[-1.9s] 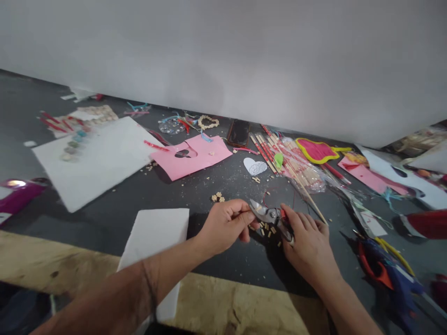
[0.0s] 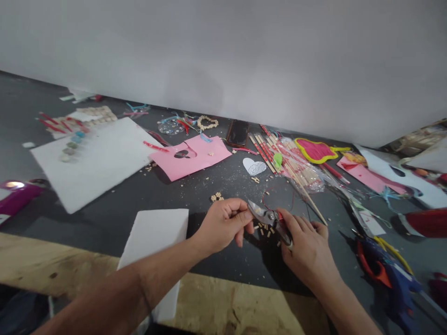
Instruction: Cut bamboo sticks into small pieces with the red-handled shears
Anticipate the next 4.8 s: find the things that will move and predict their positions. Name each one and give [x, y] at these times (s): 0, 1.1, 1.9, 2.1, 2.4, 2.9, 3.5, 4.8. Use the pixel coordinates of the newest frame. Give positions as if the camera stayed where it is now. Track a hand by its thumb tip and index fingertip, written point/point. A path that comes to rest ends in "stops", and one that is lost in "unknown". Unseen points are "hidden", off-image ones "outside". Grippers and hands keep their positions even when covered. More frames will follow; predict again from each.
right hand: [286, 234]/[278, 212] [284, 231]/[278, 205] [286, 236]/[278, 218] [286, 234]/[278, 215] [286, 231]/[281, 213] [284, 238]/[276, 222] [284, 232]/[278, 208] [284, 234]/[277, 211]

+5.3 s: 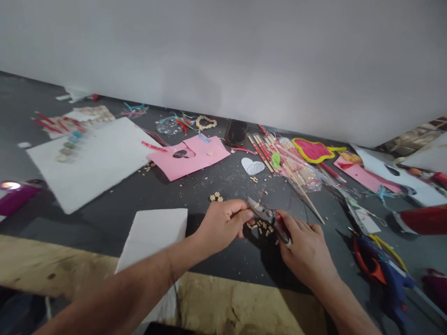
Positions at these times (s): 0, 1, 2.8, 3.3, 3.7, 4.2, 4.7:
red-handled shears: [273, 219] [272, 220] [290, 201] stops
left hand: [251, 212]/[253, 222] [253, 215]/[251, 231] [261, 226]/[264, 226] [263, 232]/[268, 228] [260, 223]/[262, 227] [263, 227]/[268, 226] [238, 186]/[245, 191]
right hand: [283, 232]/[276, 215] [283, 234]/[275, 212] [223, 127]/[224, 121] [216, 126]/[219, 120] [229, 129]/[231, 124] [215, 127]/[218, 122] [259, 174]/[260, 178]

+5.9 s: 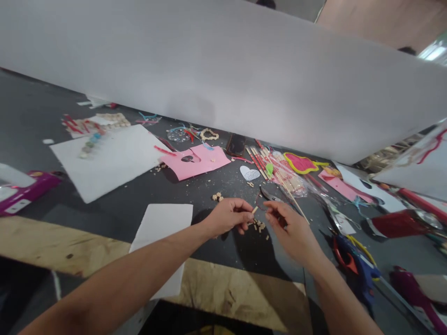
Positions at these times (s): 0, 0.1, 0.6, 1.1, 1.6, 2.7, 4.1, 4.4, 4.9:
short bamboo stick: [254, 211] [257, 215] [259, 217] [259, 218] [248, 200] [256, 214] [257, 216] stops
left hand: [257, 215]/[254, 214] [260, 219]/[255, 218] [259, 215]/[256, 222] [260, 219]/[256, 223] [252, 201]/[248, 206] [257, 212]/[257, 214] [260, 217]/[258, 221] stops
right hand: [269, 214]/[264, 205] [266, 215]/[260, 208] [265, 217]/[259, 214] [261, 219]/[256, 221] [291, 219]/[289, 216] [264, 214]/[261, 217] [262, 216]/[260, 220] stops

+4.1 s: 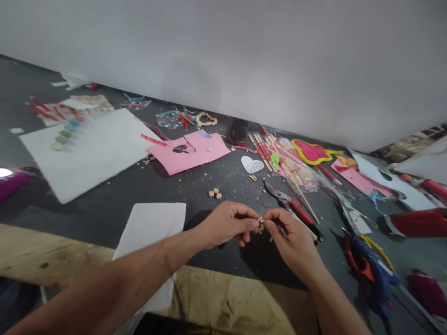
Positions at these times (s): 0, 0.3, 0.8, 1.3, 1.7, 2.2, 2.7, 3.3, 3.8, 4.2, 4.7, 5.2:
red-handled shears: [288, 200] [288, 200] [288, 200] [288, 200] [288, 200] [288, 200] [288, 200] [288, 200] [288, 200] [290, 203] [348, 218] [286, 205]
short bamboo stick: [261, 220] [260, 220] [260, 222] [260, 221] [260, 222] [260, 220] [260, 220] [258, 215] [253, 202] [253, 203] [253, 204] [245, 186]
left hand: [264, 223]/[262, 225] [264, 224]/[260, 226] [262, 226]/[259, 228] [263, 230]/[262, 224] [264, 226]/[260, 229] [261, 222]/[258, 226] [260, 223]/[258, 228] [258, 216]/[255, 224] [253, 205]/[250, 213] [253, 206]/[251, 214] [254, 206]/[252, 215] [246, 189]/[248, 193]
right hand: [266, 220]/[264, 224] [264, 221]/[262, 222] [265, 222]/[260, 224] [267, 217]/[266, 225] [265, 217]/[266, 228] [263, 216]/[265, 227] [263, 216]/[265, 227] [268, 215]/[265, 219] [283, 216]/[275, 212] [292, 218]/[291, 215] [343, 219]/[329, 219] [292, 226]/[281, 206]

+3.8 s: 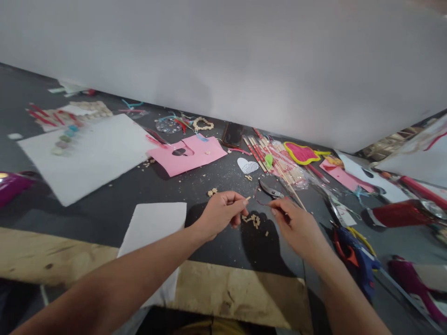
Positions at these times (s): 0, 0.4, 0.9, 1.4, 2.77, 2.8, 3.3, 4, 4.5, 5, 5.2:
red-handled shears: [279, 195] [281, 199] [329, 208] [278, 200] [264, 204] stops
short bamboo stick: [248, 198] [248, 199] [249, 199] [241, 183] hidden hidden hidden hidden hidden hidden hidden
left hand: [248, 201]/[246, 209] [248, 201]/[247, 209] [249, 201]/[248, 209] [242, 186]/[244, 189] [244, 196]/[245, 204] [244, 196]/[245, 204] [245, 199]/[244, 209] [243, 199]/[244, 206] [243, 201]/[243, 210] [246, 203]/[248, 204] [243, 200]/[246, 205]
right hand: [276, 210]/[269, 207] [284, 213]/[283, 210] [326, 208]/[315, 210] [283, 219]/[273, 201] [272, 223]/[270, 207] [270, 222]/[272, 203] [267, 223]/[269, 205] [269, 220]/[270, 199] [270, 221]/[268, 203] [271, 220]/[269, 205] [271, 220]/[268, 200]

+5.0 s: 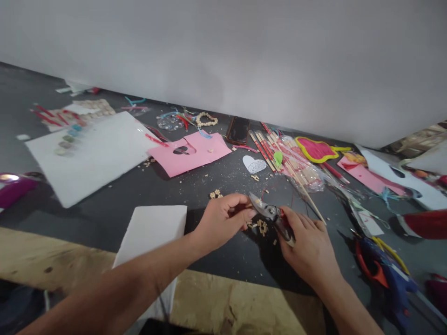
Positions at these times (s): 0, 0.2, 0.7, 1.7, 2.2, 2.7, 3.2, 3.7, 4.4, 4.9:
left hand: [252, 209]/[254, 211] [248, 206]/[252, 212] [248, 205]/[250, 218] [248, 204]/[254, 205] [249, 206]/[250, 215] [252, 209]/[255, 208] [249, 208]/[251, 218] [248, 208]/[249, 220] [250, 208]/[252, 220] [250, 209]/[248, 224]

